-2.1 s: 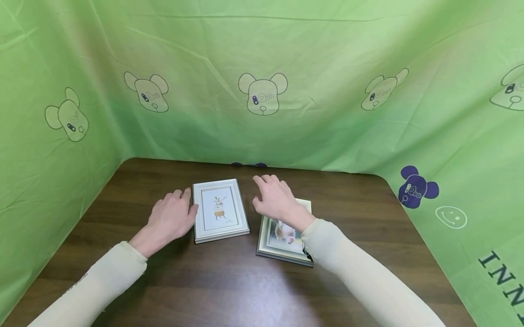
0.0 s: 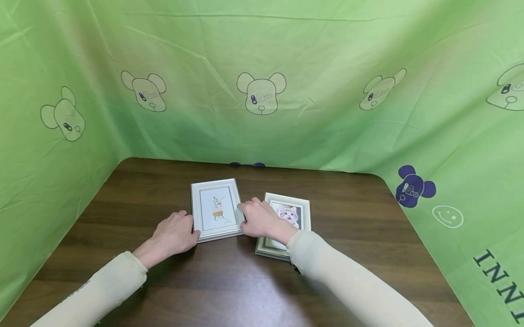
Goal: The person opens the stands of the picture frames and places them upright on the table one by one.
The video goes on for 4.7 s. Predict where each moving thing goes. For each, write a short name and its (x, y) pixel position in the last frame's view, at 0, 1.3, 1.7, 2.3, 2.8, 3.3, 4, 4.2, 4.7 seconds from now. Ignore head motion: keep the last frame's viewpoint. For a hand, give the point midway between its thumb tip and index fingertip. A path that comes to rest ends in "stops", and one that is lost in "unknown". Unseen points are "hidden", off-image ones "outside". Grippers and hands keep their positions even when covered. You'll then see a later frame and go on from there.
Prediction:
right hand: (255, 216) (253, 200) (250, 198) (247, 202) stops

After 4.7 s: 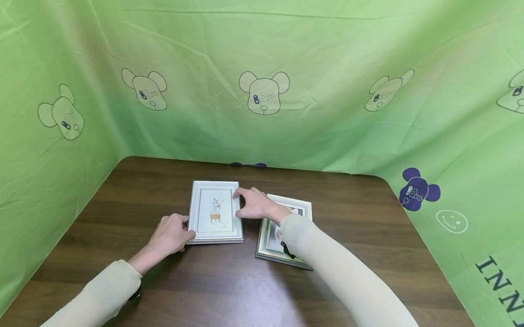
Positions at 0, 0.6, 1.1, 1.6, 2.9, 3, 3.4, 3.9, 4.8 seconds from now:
white picture frame with potted plant print: (215, 212) (216, 209) (216, 209) (215, 208) (213, 203) (213, 203) stops
left hand: (206, 227) (205, 219) (205, 218) (204, 217) (202, 214) stops

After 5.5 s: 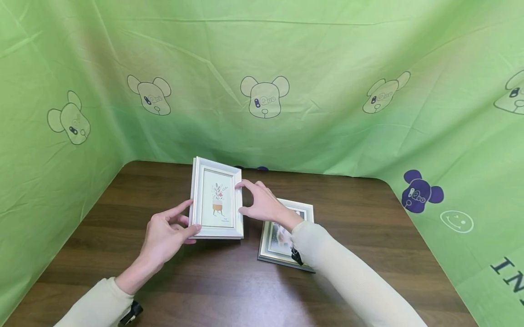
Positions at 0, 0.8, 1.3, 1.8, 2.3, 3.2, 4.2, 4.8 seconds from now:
white picture frame with potted plant print: (218, 199) (219, 198) (219, 197) (218, 196) (220, 194) (222, 190) stops
left hand: (211, 214) (212, 213) (213, 211) (213, 211) (215, 211) (219, 208) (225, 211) (228, 211)
right hand: (251, 198) (252, 196) (253, 193) (254, 183) (249, 181) (236, 175) (234, 166) (235, 163)

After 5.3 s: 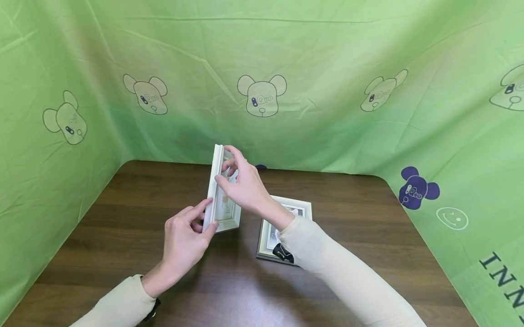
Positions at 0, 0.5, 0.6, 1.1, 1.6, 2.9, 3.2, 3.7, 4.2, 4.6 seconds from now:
white picture frame with potted plant print: (225, 191) (226, 190) (227, 190) (229, 190) (231, 191) (233, 188) stops
left hand: (228, 211) (232, 211) (232, 212) (237, 213) (240, 213) (246, 212) (249, 213) (247, 211) (232, 199) (236, 206)
right hand: (234, 160) (236, 156) (237, 155) (240, 154) (242, 153) (247, 150) stops

